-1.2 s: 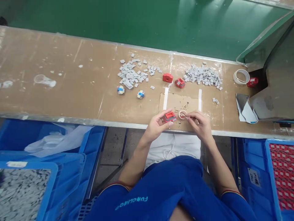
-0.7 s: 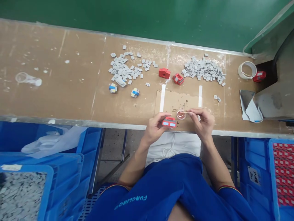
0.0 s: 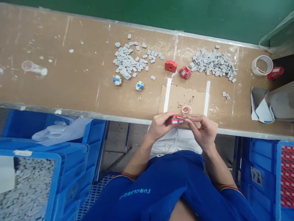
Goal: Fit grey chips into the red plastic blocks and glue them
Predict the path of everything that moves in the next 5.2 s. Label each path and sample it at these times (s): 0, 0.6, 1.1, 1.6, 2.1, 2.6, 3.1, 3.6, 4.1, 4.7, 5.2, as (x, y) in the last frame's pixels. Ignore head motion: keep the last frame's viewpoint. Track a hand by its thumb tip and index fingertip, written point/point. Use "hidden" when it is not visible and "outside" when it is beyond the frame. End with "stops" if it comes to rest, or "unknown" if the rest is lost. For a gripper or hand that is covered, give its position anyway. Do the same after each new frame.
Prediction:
red plastic block: (177, 120) (176, 119) (175, 120) (175, 121) (175, 126) (174, 124) (174, 124) (174, 126) (175, 122) (174, 126) (175, 125)
thin white glue stick: (186, 118) (189, 112) stops
small grey chip: hidden hidden hidden (215, 94) (185, 127) (179, 123) (179, 123) (178, 126) hidden hidden hidden
left hand: (179, 124)/(178, 116) (180, 125)/(177, 116) (178, 124)/(178, 113) (178, 126)/(179, 114) (176, 128)/(183, 117) (177, 128)/(180, 119) (177, 127)/(179, 118) (176, 127)/(180, 121) (178, 130)/(181, 118) (174, 130)/(182, 123) (175, 132)/(182, 121)
right hand: (186, 120)/(186, 120) (190, 115)/(190, 111) (206, 72)/(208, 70) (217, 93)/(213, 94) (187, 127)/(184, 126) (182, 123)/(180, 125) (181, 122)/(179, 125) (182, 127)/(178, 129) (182, 126)/(177, 124) (180, 128)/(177, 129) (179, 129)/(178, 131)

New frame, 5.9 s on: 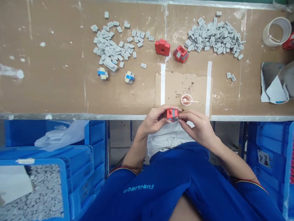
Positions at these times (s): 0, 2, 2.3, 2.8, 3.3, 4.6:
red plastic block: (181, 54) (168, 91) (163, 95) (169, 110) (170, 110) (172, 110)
thin white glue stick: (192, 101) (192, 101) (192, 101) (191, 99) (193, 98) (186, 105)
left hand: (174, 123)/(179, 109) (167, 93)/(168, 82) (163, 97)/(162, 87) (173, 115)/(175, 105) stops
right hand: (179, 120)/(176, 121) outside/(290, 113) (204, 109)/(204, 100) (193, 100)/(189, 100) (199, 97)/(200, 99) (195, 106)/(196, 106)

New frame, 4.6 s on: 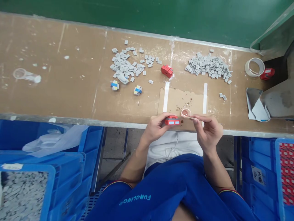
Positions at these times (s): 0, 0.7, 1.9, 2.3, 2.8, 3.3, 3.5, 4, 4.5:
red plastic block: (173, 121) (172, 121) (173, 125) (173, 126) (172, 126) (173, 129) (175, 124) stops
small grey chip: hidden (214, 75) (200, 119) (177, 125) (177, 125) (178, 129) hidden hidden hidden
left hand: (174, 124)/(176, 117) (174, 125)/(175, 118) (174, 129)/(175, 119) (173, 130)/(176, 120) (173, 128)/(176, 120) (174, 131)/(178, 123) (176, 134)/(177, 116) (174, 129)/(177, 119) (175, 131)/(178, 120)
right hand: (194, 119)/(194, 119) (215, 78)/(211, 77) (202, 118)/(200, 119) (180, 125)/(178, 127) (179, 125)/(178, 129) (180, 129)/(176, 130) (181, 127)/(177, 125) (178, 127)/(175, 128) (178, 128)/(176, 131)

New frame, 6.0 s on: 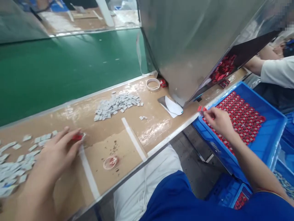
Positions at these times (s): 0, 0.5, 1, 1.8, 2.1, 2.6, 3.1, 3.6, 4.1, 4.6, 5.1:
red plastic block: (78, 136) (50, 170) (42, 204) (77, 204) (78, 200) (87, 194) (85, 196) (83, 197) (81, 199) (71, 211) (77, 210)
thin white glue stick: (113, 161) (113, 161) (113, 161) (108, 164) (116, 159) (95, 182) (94, 184) (108, 169) stops
small grey chip: hidden hidden hidden hidden hidden hidden hidden hidden hidden (109, 176) (92, 196)
left hand: (86, 138)/(85, 130) (49, 165)/(50, 156) (53, 201)/(66, 174) (103, 195)/(100, 181) (102, 192)/(95, 181) (107, 187)/(102, 175) (105, 188)/(102, 176) (101, 189)/(98, 179) (102, 190)/(99, 179) (96, 196)/(92, 182) (97, 199)/(100, 183)

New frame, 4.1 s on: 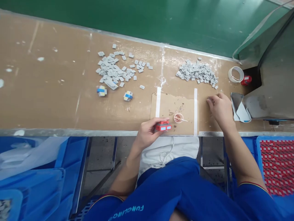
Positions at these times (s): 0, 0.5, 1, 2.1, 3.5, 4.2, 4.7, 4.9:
red plastic block: (164, 126) (164, 129) (164, 131) (164, 133) (168, 127) (165, 128) stops
small grey chip: hidden (192, 127) (169, 130) (168, 131) hidden hidden hidden hidden
left hand: (167, 130)/(167, 121) (165, 131)/(169, 120) (166, 134)/(170, 125) (164, 132)/(170, 127) (170, 135)/(171, 122) (167, 133)/(169, 124) stops
right hand: (209, 101)/(208, 102) (194, 124)/(191, 124) (171, 129)/(170, 131) (171, 131)/(168, 137) (174, 131)/(170, 129) (171, 131)/(170, 136) stops

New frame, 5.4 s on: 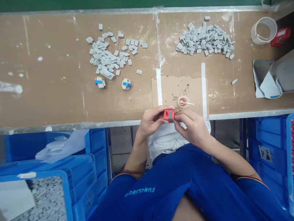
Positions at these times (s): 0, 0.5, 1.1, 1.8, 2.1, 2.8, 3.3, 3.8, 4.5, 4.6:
red plastic block: (169, 115) (170, 112) (165, 110) (183, 122) (182, 120) (181, 126) (184, 128) (184, 134) (186, 125) (186, 124)
left hand: (171, 122)/(173, 108) (171, 120)/(173, 108) (166, 119)/(166, 107) (176, 125)/(179, 120) (177, 124)/(180, 121) (176, 129)/(177, 128) (178, 133)/(182, 130) (179, 136)/(181, 136) (182, 130)/(182, 130) (181, 129)/(181, 129)
right hand: (175, 119)/(173, 122) (175, 119)/(174, 122) (171, 121)/(169, 118) (181, 127)/(180, 112) (180, 126)/(177, 112) (179, 130)/(175, 119) (183, 133)/(176, 121) (183, 136)/(174, 128) (183, 131)/(180, 118) (183, 132)/(180, 118)

